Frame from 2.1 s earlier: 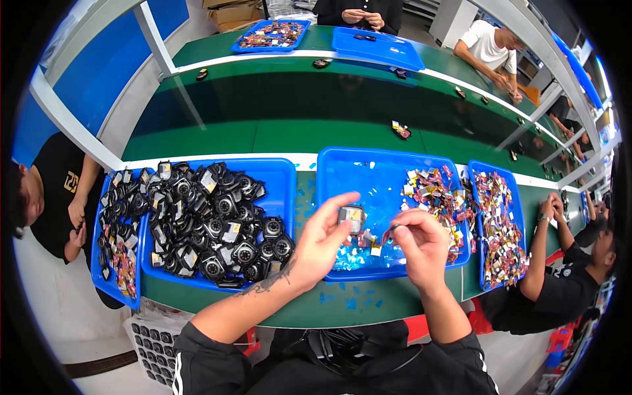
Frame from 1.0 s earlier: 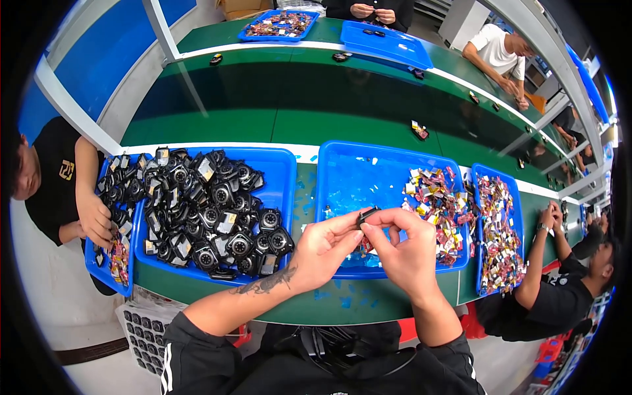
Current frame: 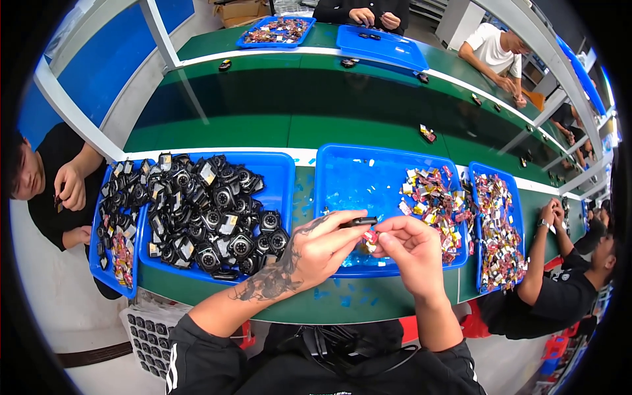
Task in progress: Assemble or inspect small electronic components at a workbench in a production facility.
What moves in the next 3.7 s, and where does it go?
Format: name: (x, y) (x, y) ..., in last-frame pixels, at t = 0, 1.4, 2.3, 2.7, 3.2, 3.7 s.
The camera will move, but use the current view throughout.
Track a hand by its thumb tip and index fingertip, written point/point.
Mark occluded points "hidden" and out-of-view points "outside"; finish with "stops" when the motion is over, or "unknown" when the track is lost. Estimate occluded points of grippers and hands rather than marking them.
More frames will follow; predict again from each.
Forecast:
black smartwatch case: (359, 222) (362, 221) (346, 218) (366, 132) (419, 136) (419, 136)
red circuit board with battery: (370, 238) (370, 241) (349, 236) (362, 126) (418, 131) (418, 131)
black smartwatch case: hidden hidden hidden (276, 235) (318, 192) (329, 204)
red circuit board with battery: hidden hidden hidden (360, 236) (360, 236) (378, 235)
left hand: (355, 238)/(365, 226) (364, 249)/(372, 230) (353, 232)/(343, 181) (285, 251)/(282, 229) (299, 169)/(326, 175) (333, 214)/(345, 195)
right hand: (379, 238)/(378, 232) (373, 243)/(390, 225) (367, 219)/(379, 192) (361, 136)/(373, 120) (382, 234)/(380, 227) (372, 240)/(374, 233)

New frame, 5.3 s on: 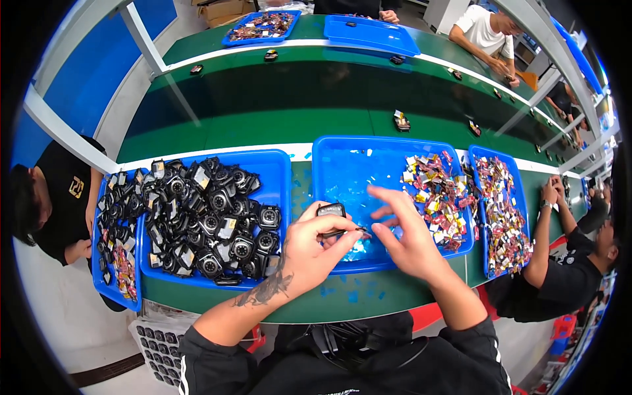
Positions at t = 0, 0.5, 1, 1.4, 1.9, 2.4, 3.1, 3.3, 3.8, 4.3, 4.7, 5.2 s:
black smartwatch case: (331, 215) (369, 224) (357, 205) (365, 218) (365, 217) (361, 208) (380, 238) (378, 235) (375, 217) (352, 223) (339, 194) (405, 116)
red circuit board with battery: (361, 232) (363, 223) (382, 224) (359, 236) (360, 241) (367, 229) (379, 247) (376, 243) (371, 232) (346, 232) (334, 209) (401, 111)
left hand: (357, 239)/(356, 230) (341, 239)/(348, 211) (327, 202)/(335, 191) (353, 229)/(358, 200) (351, 235)/(357, 206) (336, 212)/(340, 186) (357, 251)/(365, 237) (361, 249)/(366, 238) (362, 239)/(369, 213) (362, 235)/(349, 192) (356, 229)/(332, 171) (236, 199)/(221, 182)
right hand: (377, 228)/(373, 204) (360, 244)/(357, 236) (378, 230)/(374, 217) (365, 230)/(372, 225) (363, 229)/(367, 224) (372, 236)/(386, 211) (381, 239)/(388, 237) (381, 244)/(385, 238) (376, 233)/(391, 222) (371, 232)/(382, 204) (370, 197)/(374, 160) (387, 114)/(391, 99)

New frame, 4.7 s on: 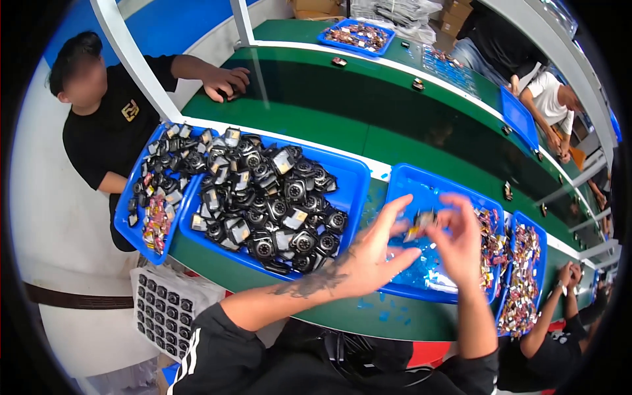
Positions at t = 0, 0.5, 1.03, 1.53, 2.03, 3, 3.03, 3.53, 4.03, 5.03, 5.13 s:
black smartwatch case: (426, 220) (493, 174) stops
red circuit board with battery: (416, 231) (492, 170) stops
black smartwatch case: hidden (291, 154) (390, 208) (417, 233) (412, 245) (401, 240) (400, 238) (404, 265) (420, 233) (423, 240) (424, 241)
red circuit board with battery: hidden hidden hidden (449, 246) (432, 251) (421, 252) (420, 251) (426, 277) (411, 257) (412, 267) (412, 268)
left hand: (414, 254)/(409, 197) (306, 193)/(297, 172) (393, 203)/(399, 191) (435, 274)/(440, 243) (423, 265)/(434, 261) (418, 258)/(418, 254) (418, 256)/(418, 252) (423, 270)/(427, 269) (411, 250)/(422, 223) (414, 257)/(428, 227) (415, 256)/(428, 224)
right hand: (428, 230)/(440, 198) (454, 159)/(460, 147) (482, 224)/(482, 222) (472, 244)/(463, 240) (444, 246)/(435, 239) (430, 260)/(436, 258) (436, 255)/(442, 247) (429, 272)/(432, 263) (421, 250)/(426, 245) (420, 249)/(431, 252) (423, 250)/(436, 252)

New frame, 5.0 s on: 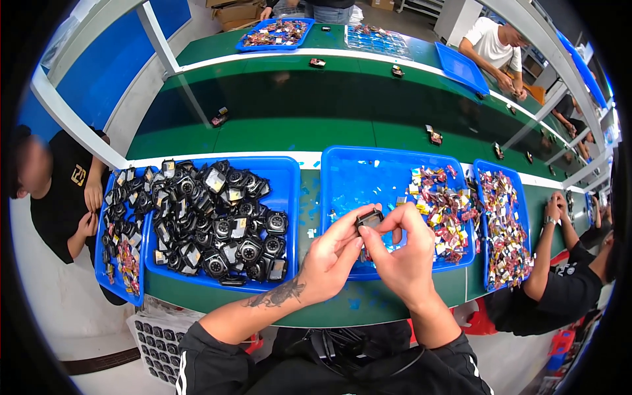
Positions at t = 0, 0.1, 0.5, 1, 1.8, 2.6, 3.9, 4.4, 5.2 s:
black smartwatch case: (369, 219) (370, 220) (367, 216) (371, 238) (371, 235) (395, 134) (441, 142) stops
red circuit board with battery: (365, 250) (366, 251) (371, 244) (382, 252) (368, 256) (395, 133) (443, 143) stops
black smartwatch case: hidden hidden hidden hidden hidden hidden hidden (314, 208) (320, 221)
red circuit board with battery: hidden hidden hidden hidden hidden hidden hidden (356, 253) (363, 237)
left hand: (363, 240)/(371, 205) (363, 238)/(368, 202) (359, 238)/(377, 225) (370, 245)/(377, 244) (369, 246)/(374, 209) (230, 207)/(228, 184) (304, 225)/(300, 196) (318, 211)/(325, 209) (329, 221)/(334, 207)
right hand: (367, 230)/(379, 230) (371, 229)/(385, 228) (380, 247)/(382, 236) (385, 253)/(389, 242) (376, 241)/(389, 227) (401, 133)/(404, 122) (340, 226)/(346, 217) (367, 254)/(370, 244) (383, 230)/(380, 224)

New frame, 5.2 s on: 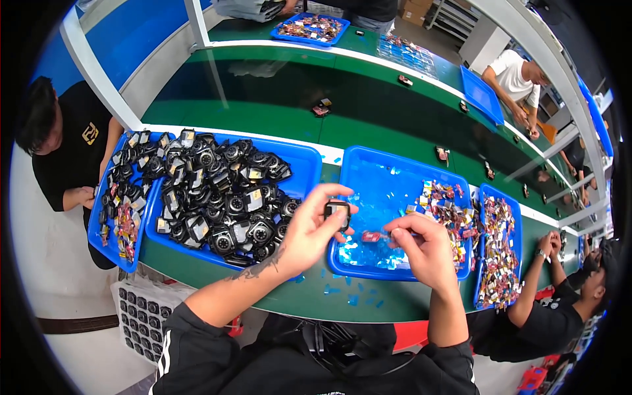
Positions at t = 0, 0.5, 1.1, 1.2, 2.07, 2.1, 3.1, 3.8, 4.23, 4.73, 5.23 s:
black smartwatch case: (337, 214) (348, 226) (346, 225) (342, 224) (375, 214) (375, 214) (386, 206) (383, 227) (386, 233) (395, 235) (378, 155)
red circuit board with battery: (373, 236) (376, 248) (372, 235) (372, 229) (375, 237) (376, 237) (384, 232) (390, 241) (396, 245) (394, 247) (375, 152)
left hand: (345, 216)/(352, 203) (368, 255)/(368, 245) (368, 243)/(370, 234) (369, 240)/(373, 223) (360, 238)/(369, 211) (359, 238)/(370, 212) (355, 228)/(361, 195) (358, 247)/(370, 236) (362, 254)/(369, 245) (363, 251)/(376, 226) (295, 206)/(296, 182)
right hand: (394, 233)/(391, 226) (379, 235)/(376, 240) (378, 238)/(375, 228) (383, 234)/(381, 226) (372, 235)/(375, 230) (373, 235)/(375, 229) (372, 251)/(376, 243) (380, 246)/(381, 245) (378, 253)/(386, 242) (372, 247)/(388, 229) (374, 164)/(380, 140)

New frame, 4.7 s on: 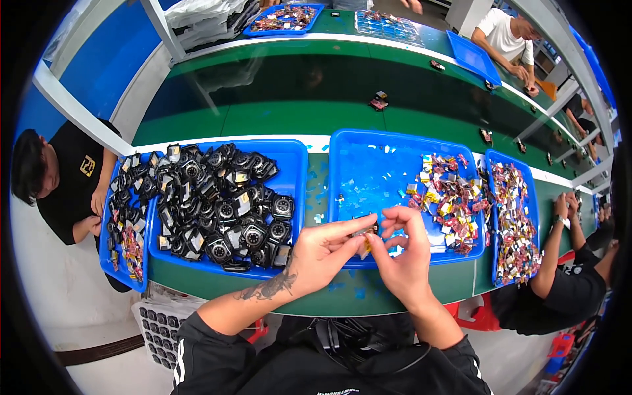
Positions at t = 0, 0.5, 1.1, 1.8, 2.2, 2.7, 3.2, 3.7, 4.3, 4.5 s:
black smartwatch case: (367, 231) (346, 138) (373, 108) stops
red circuit board with battery: (366, 245) (343, 135) (369, 103) stops
black smartwatch case: hidden hidden (256, 188) (353, 213) (350, 219) (351, 221) (356, 209) (368, 204) (374, 210) (373, 214)
red circuit board with battery: hidden hidden hidden (387, 217) (377, 218) (383, 219) (389, 228) (371, 233) (370, 238) (378, 237)
left hand: (359, 241)/(370, 213) (282, 205)/(277, 180) (250, 178)/(247, 166) (380, 231)/(380, 217) (373, 231)/(372, 222) (371, 224)/(372, 224) (364, 214)/(369, 186) (361, 220)/(370, 190) (365, 228)/(377, 195) (362, 225)/(376, 192)
right hand: (369, 236)/(383, 214) (361, 146)/(365, 119) (406, 180)/(408, 175) (391, 215)/(394, 210) (381, 212)/(386, 212) (397, 221)/(399, 215) (393, 226)/(392, 215) (373, 218)/(378, 214) (371, 219)/(385, 220) (373, 221)/(391, 212)

